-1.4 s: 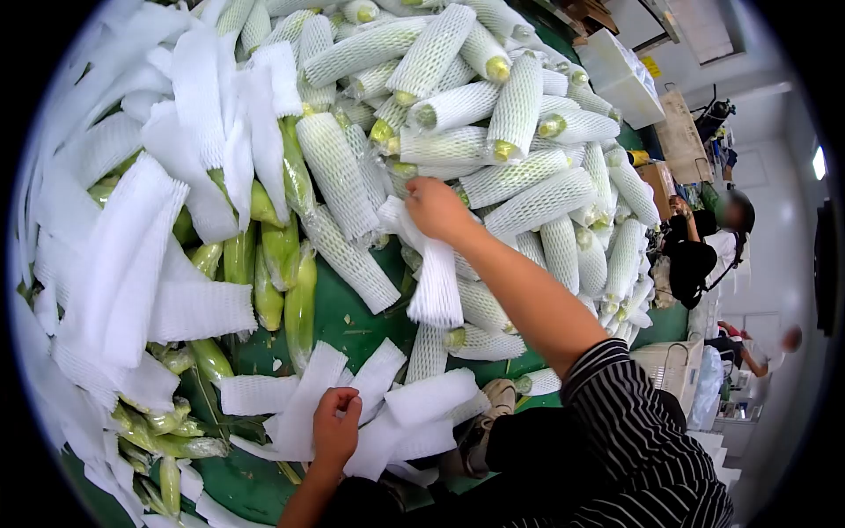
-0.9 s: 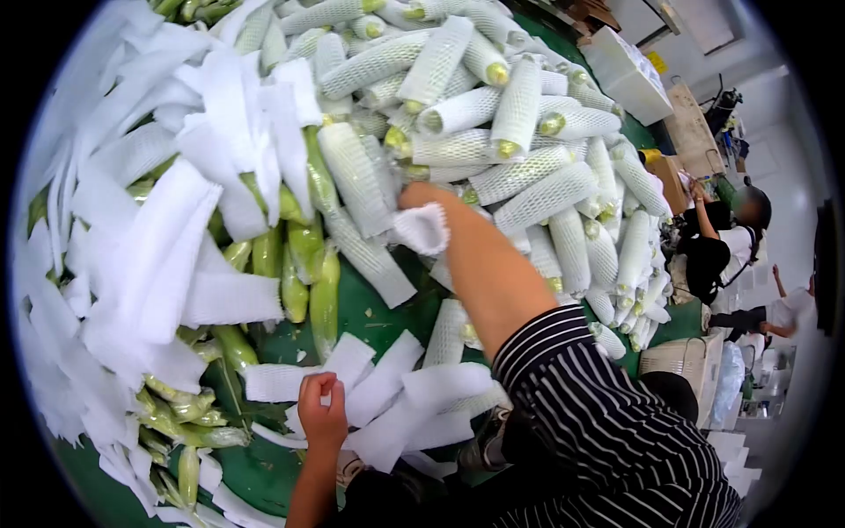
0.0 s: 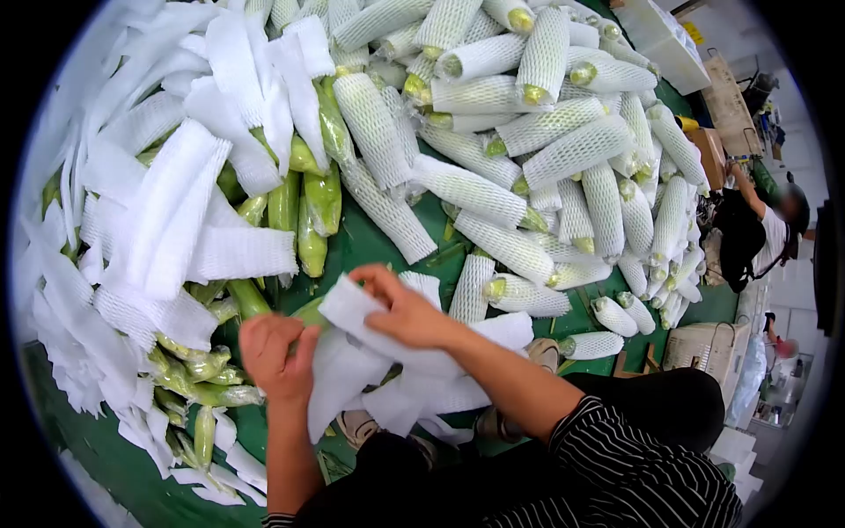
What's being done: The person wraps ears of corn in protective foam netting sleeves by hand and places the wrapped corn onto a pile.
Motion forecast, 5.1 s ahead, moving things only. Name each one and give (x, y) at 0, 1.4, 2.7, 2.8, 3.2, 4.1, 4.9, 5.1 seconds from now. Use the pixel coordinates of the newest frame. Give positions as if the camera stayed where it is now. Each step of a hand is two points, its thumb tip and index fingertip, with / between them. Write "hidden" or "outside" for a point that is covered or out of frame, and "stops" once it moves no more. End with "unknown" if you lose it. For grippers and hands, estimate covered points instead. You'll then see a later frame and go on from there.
white foam net sleeve: (380, 327) (396, 241) hidden hidden hidden hidden hidden hidden
green ear of corn: (312, 243) (312, 243) (312, 243) (308, 220) (324, 283) hidden (461, 237) (597, 32)
white foam net sleeve: hidden hidden (414, 351) (411, 346) (394, 361) (465, 264) (455, 242) (601, 37)
left hand: (305, 324)/(293, 315) (354, 317)/(353, 301) (337, 250)/(294, 230) (337, 242)/(297, 224) (346, 323)/(313, 302) (371, 323)/(372, 297) (364, 290)/(360, 263) (311, 256)/(287, 226)
right hand: (369, 321)/(357, 281) (373, 262)/(353, 252) (415, 317)/(423, 282) (410, 314)/(414, 294) (400, 317)/(396, 307) (394, 264)/(382, 257) (435, 245)/(399, 238) (498, 141)/(458, 129)

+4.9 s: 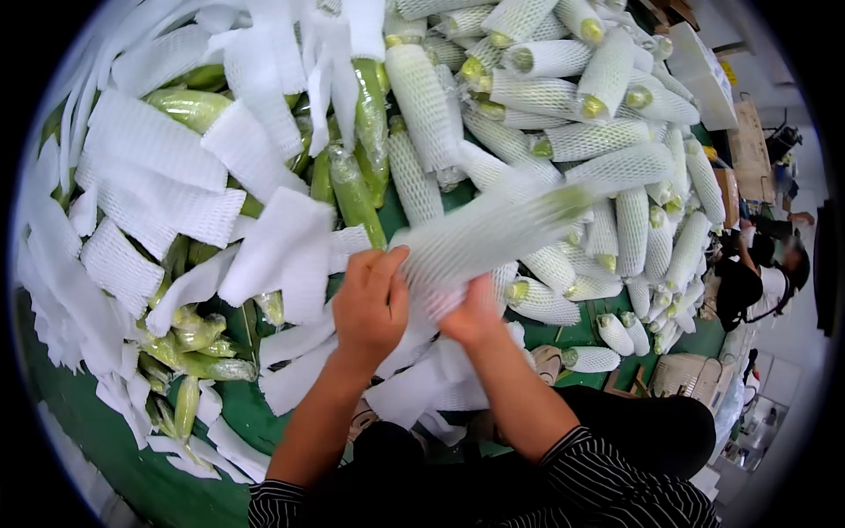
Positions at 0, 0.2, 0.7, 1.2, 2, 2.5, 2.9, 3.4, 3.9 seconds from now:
green ear of corn: (495, 235) (662, 62) (645, 63) stops
white foam net sleeve: (488, 239) (665, 68) (646, 56) stops
green ear of corn: (354, 195) (354, 195) (354, 195) (354, 195) (392, 233) (415, 257) (665, 53) hidden hidden
white foam net sleeve: (267, 244) (267, 244) (429, 317) (366, 333) (449, 281) (431, 222) (661, 53) hidden hidden
white foam net sleeve: hidden hidden hidden hidden (307, 269) (307, 269) (307, 269) (414, 285) (410, 376)
left hand: (399, 278)/(402, 249) (340, 232)/(319, 194) (386, 297)/(384, 239) (342, 202)/(333, 204) (373, 293)/(389, 276) (363, 283)/(346, 271) (338, 231)/(317, 192) (397, 259)/(373, 238) (372, 277)/(369, 279)
right hand: (477, 240)/(442, 227) (573, 149)/(536, 127) (386, 247)/(381, 226) (401, 304)/(424, 303) (428, 253)/(411, 245) (447, 252)/(402, 247) (383, 294)/(390, 256) (428, 264)/(426, 248) (394, 313)/(394, 276)

